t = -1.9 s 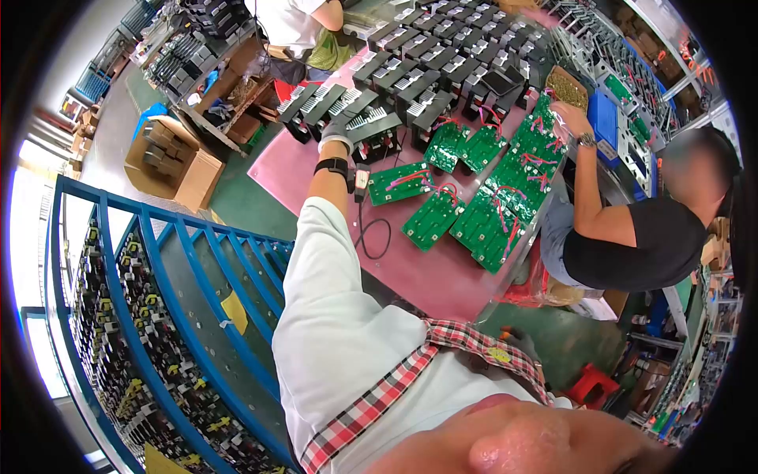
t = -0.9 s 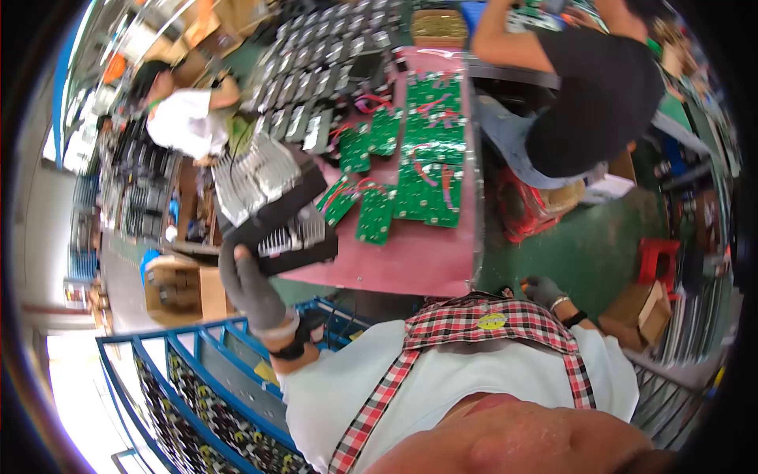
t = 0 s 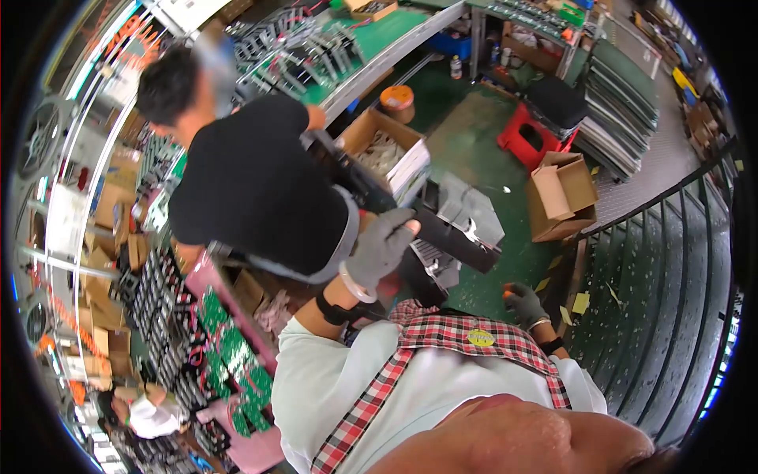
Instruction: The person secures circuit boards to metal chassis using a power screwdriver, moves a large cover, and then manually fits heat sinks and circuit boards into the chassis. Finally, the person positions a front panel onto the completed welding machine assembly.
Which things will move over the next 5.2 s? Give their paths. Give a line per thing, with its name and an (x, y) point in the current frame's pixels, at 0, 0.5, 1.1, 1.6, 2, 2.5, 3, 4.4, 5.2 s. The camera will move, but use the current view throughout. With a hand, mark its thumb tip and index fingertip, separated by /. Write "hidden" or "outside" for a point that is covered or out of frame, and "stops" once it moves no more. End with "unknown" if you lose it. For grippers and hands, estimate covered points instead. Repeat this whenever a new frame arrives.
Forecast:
finned heat sink with black bracket: (459, 222) (495, 95) (464, 14) outside outside outside outside outside outside
finned heat sink with black bracket: (426, 270) (483, 140) (466, 40) outside outside outside outside outside outside
left hand: (412, 226)/(409, 217) (480, 101)/(479, 96) (451, 15)/(449, 18) outside outside outside outside outside outside
right hand: (509, 294)/(506, 288) (538, 183)/(537, 176) (488, 33)/(492, 22) (466, 1)/outside outside outside outside outside outside

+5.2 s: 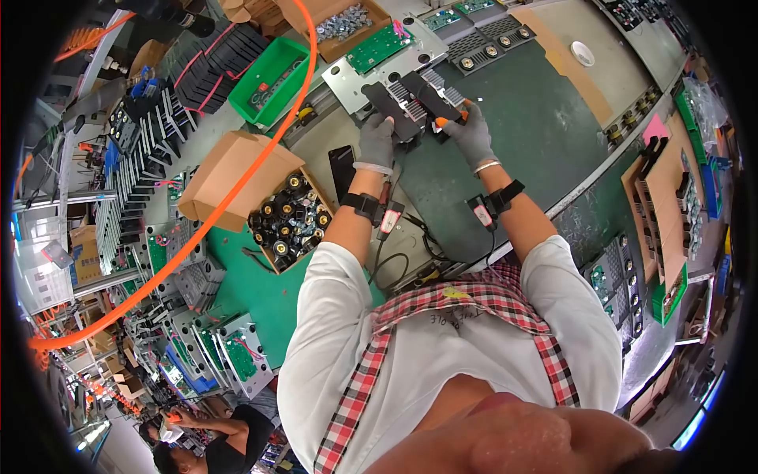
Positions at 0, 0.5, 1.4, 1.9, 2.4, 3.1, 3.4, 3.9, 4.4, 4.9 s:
small circuit board module: hidden hidden (696, 205) (691, 194) (679, 190) (672, 188) (597, 167) (545, 178) (545, 188) (541, 110)
small circuit board module: hidden hidden (700, 224) (699, 211) (692, 204) (685, 192) (619, 154) (565, 154) (561, 153) (561, 51)
left hand: (389, 116)/(393, 112) (432, 166)/(434, 172) (478, 228)/(470, 227) (533, 220)/(525, 215) (540, 219)/(531, 213) (547, 215)/(540, 207) (586, 136)/(574, 120) (531, 177)/(521, 162) (529, 180)/(531, 168) (526, 112)/(524, 106)
right hand: (441, 123)/(465, 103) (429, 120)/(453, 98) (674, 211)/(683, 219) (689, 201)/(699, 212) (675, 205)/(682, 208) (680, 209)/(674, 203) (614, 176)/(610, 161) (563, 181)/(564, 145) (562, 159)/(560, 149) (568, 51)/(562, 48)

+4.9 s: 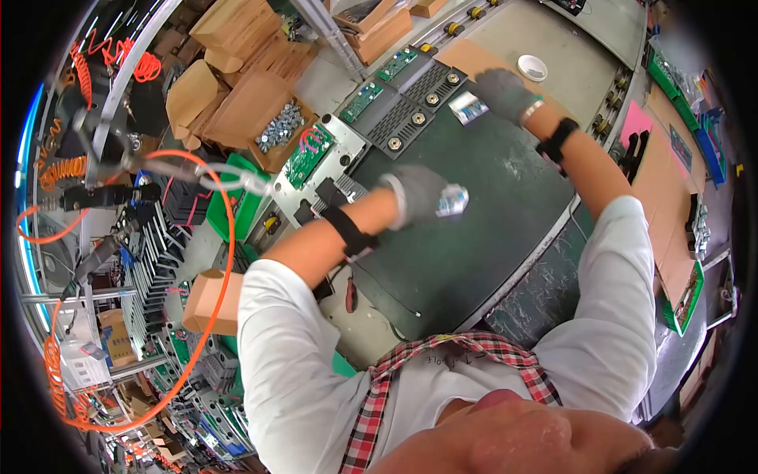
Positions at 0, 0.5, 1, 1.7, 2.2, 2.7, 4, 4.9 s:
small circuit board module: (450, 200) (397, 92) (401, 105) (384, 129) (384, 129) (384, 129) hidden hidden
small circuit board module: (469, 107) (417, 72) (419, 75) (418, 90) (418, 90) (418, 90) hidden hidden
large dark green tray mat: (456, 219) (456, 219) (456, 219) (451, 198) (455, 201) (496, 153) (560, 76) (560, 76)
left hand: (429, 211)/(432, 199) (385, 110)/(383, 106) (392, 125)/(384, 119) (354, 291)/(343, 257) (349, 380)/(344, 367) (376, 398)/(374, 388) (473, 463)/(480, 455) (552, 433)/(550, 425)
right hand: (487, 95)/(481, 92) (429, 66)/(429, 62) (440, 70)/(430, 62) (396, 322)/(386, 306) (391, 327)/(381, 299) (446, 277)/(437, 249) (578, 470)/(589, 461) (652, 364)/(649, 359)

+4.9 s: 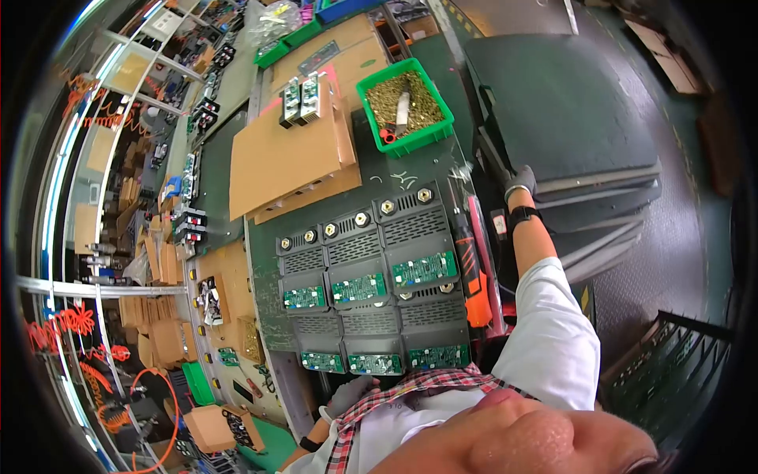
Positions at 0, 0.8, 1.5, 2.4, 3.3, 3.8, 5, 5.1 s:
large dark green tray mat: (563, 107) (583, 107) (516, 354) (245, 302) (237, 338) (229, 335) (242, 335) (242, 335)
gray vented panel with circuit board: (302, 270) (302, 270) (302, 270) hidden hidden hidden (258, 308) (261, 323)
left hand: (374, 389)/(373, 382) (388, 379)/(387, 369) (425, 425)/(422, 412) (204, 442)/(205, 419) (241, 418)/(252, 414) (250, 397)/(241, 396) (275, 388)/(278, 379) (276, 390)/(277, 380)
right hand: (527, 165)/(524, 166) (590, 172)/(580, 173) (632, 339)/(636, 319) (554, 281)/(548, 258) (207, 263)/(218, 253) (192, 304)/(192, 293) (251, 346)/(250, 323) (258, 359)/(257, 338)

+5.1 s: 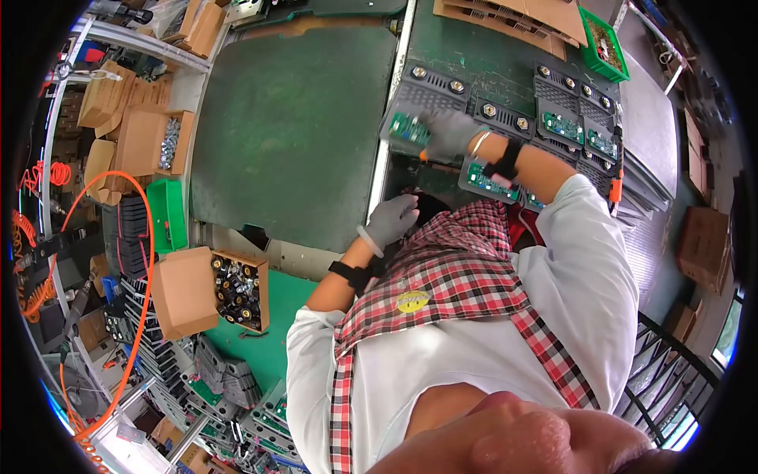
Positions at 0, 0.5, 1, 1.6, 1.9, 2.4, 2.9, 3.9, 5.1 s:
gray vented panel with circuit board: (423, 113) (427, 138) (344, 94) (234, 67) (228, 63) (225, 76) stops
gray vented panel with circuit board: (495, 154) (490, 164) (394, 150) (223, 114) (220, 108) (227, 108) (220, 110) stops
metal chassis plate with circuit board: (298, 414) (298, 414) (298, 414) (298, 414) (298, 414) (298, 414) (290, 416) (293, 409) (241, 218)
left hand: (415, 212)/(414, 198) (354, 276)/(350, 266) (337, 310)/(333, 302) (329, 293)/(329, 291) (343, 286)/(342, 282) (318, 291)/(318, 290) (290, 425)/(279, 438) (291, 428)/(287, 425) (258, 347)/(265, 342)
right hand: (430, 154)/(434, 125) (467, 144)/(460, 139) (382, 111)/(378, 111) (228, 83)/(231, 82) (220, 81)/(224, 79) (218, 86)/(220, 80) (227, 189)/(227, 187) (296, 320)/(293, 316) (250, 198)/(247, 199)

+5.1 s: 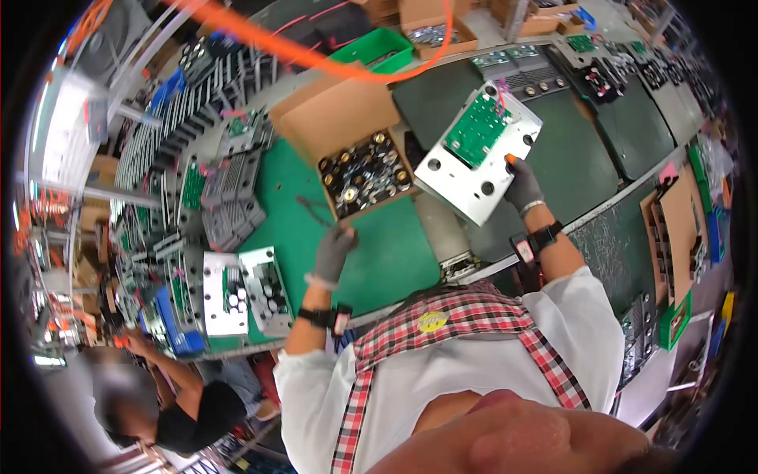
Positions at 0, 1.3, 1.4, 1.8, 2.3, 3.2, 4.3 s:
metal chassis plate with circuit board: (478, 152) (444, 53) (447, 62) (448, 76) (451, 76) (440, 89) hidden
left hand: (349, 231)/(353, 235) (399, 264)/(399, 262) (399, 265)/(399, 263) (398, 261)/(399, 259) (395, 270)/(398, 269) (378, 309)/(382, 309) outside
right hand: (511, 156)/(499, 151) (454, 67)/(447, 68) (451, 78)/(451, 76) (453, 85)/(458, 90) (457, 85)/(462, 92) (449, 137)/(440, 133) outside

